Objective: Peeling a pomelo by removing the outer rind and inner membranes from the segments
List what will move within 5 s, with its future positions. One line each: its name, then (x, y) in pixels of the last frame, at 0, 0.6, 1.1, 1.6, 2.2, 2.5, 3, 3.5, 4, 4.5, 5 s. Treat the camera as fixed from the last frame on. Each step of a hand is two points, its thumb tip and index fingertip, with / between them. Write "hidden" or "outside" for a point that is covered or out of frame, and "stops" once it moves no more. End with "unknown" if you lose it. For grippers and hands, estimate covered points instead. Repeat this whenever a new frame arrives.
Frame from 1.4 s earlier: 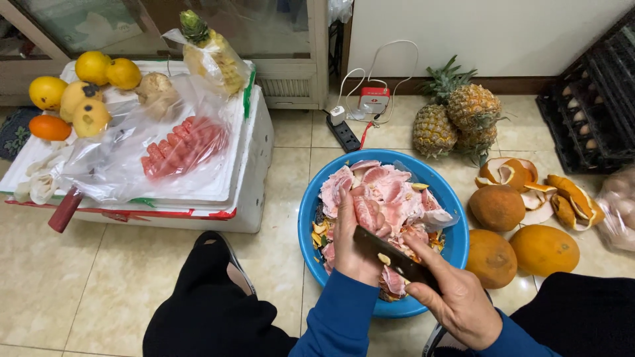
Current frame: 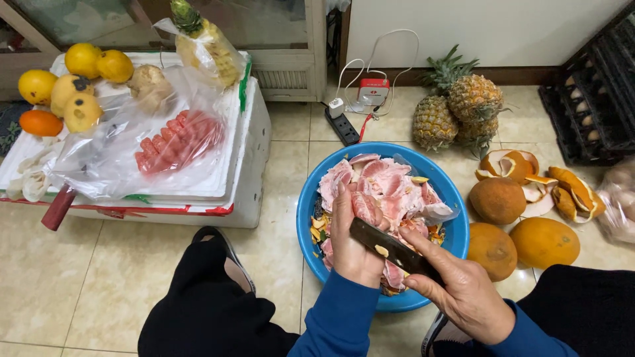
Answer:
dark-bladed knife: (395, 252) (388, 235) (444, 220) (399, 254) (396, 241) (398, 251) (395, 237) (403, 218) (435, 204) (430, 235) (411, 235)
pink pomelo segment: (366, 209) (371, 206) (386, 220) (367, 207) (373, 208) (368, 206) (376, 209) (394, 226) (406, 225) (392, 223) (394, 212)
left hand: (341, 186)/(355, 187) (358, 189)/(367, 180) (366, 187)/(376, 185) (340, 184)/(353, 175) (349, 190)/(360, 186) (339, 187)/(350, 176) (351, 196)/(363, 184) (373, 194)/(388, 184) (397, 194)/(412, 187) (377, 189)/(398, 178) (388, 201)/(397, 181)
right hand: (409, 284)/(407, 232) (399, 266)/(392, 219) (453, 241)/(437, 205) (409, 286)/(408, 235) (402, 275)/(403, 218) (403, 282)/(404, 229) (400, 269)/(400, 216) (412, 256)/(404, 212) (448, 231)/(432, 194) (444, 274)/(436, 220) (412, 268)/(418, 213)

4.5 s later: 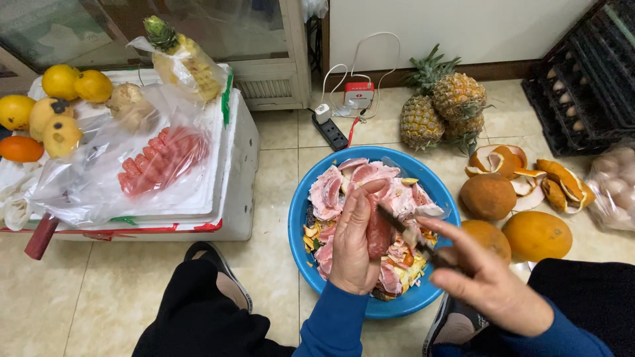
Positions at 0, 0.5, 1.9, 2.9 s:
dark-bladed knife: (417, 240) (398, 242) (417, 205) (399, 268)
pink pomelo segment: (378, 230) (380, 219) (372, 235) (350, 217)
left hand: (361, 197)/(382, 184) (374, 208)/(381, 187) (370, 206)/(384, 186) (334, 191)/(341, 183)
right hand: (434, 278)/(424, 223) (402, 274)/(405, 218) (412, 222)/(421, 192) (410, 210)/(410, 196)

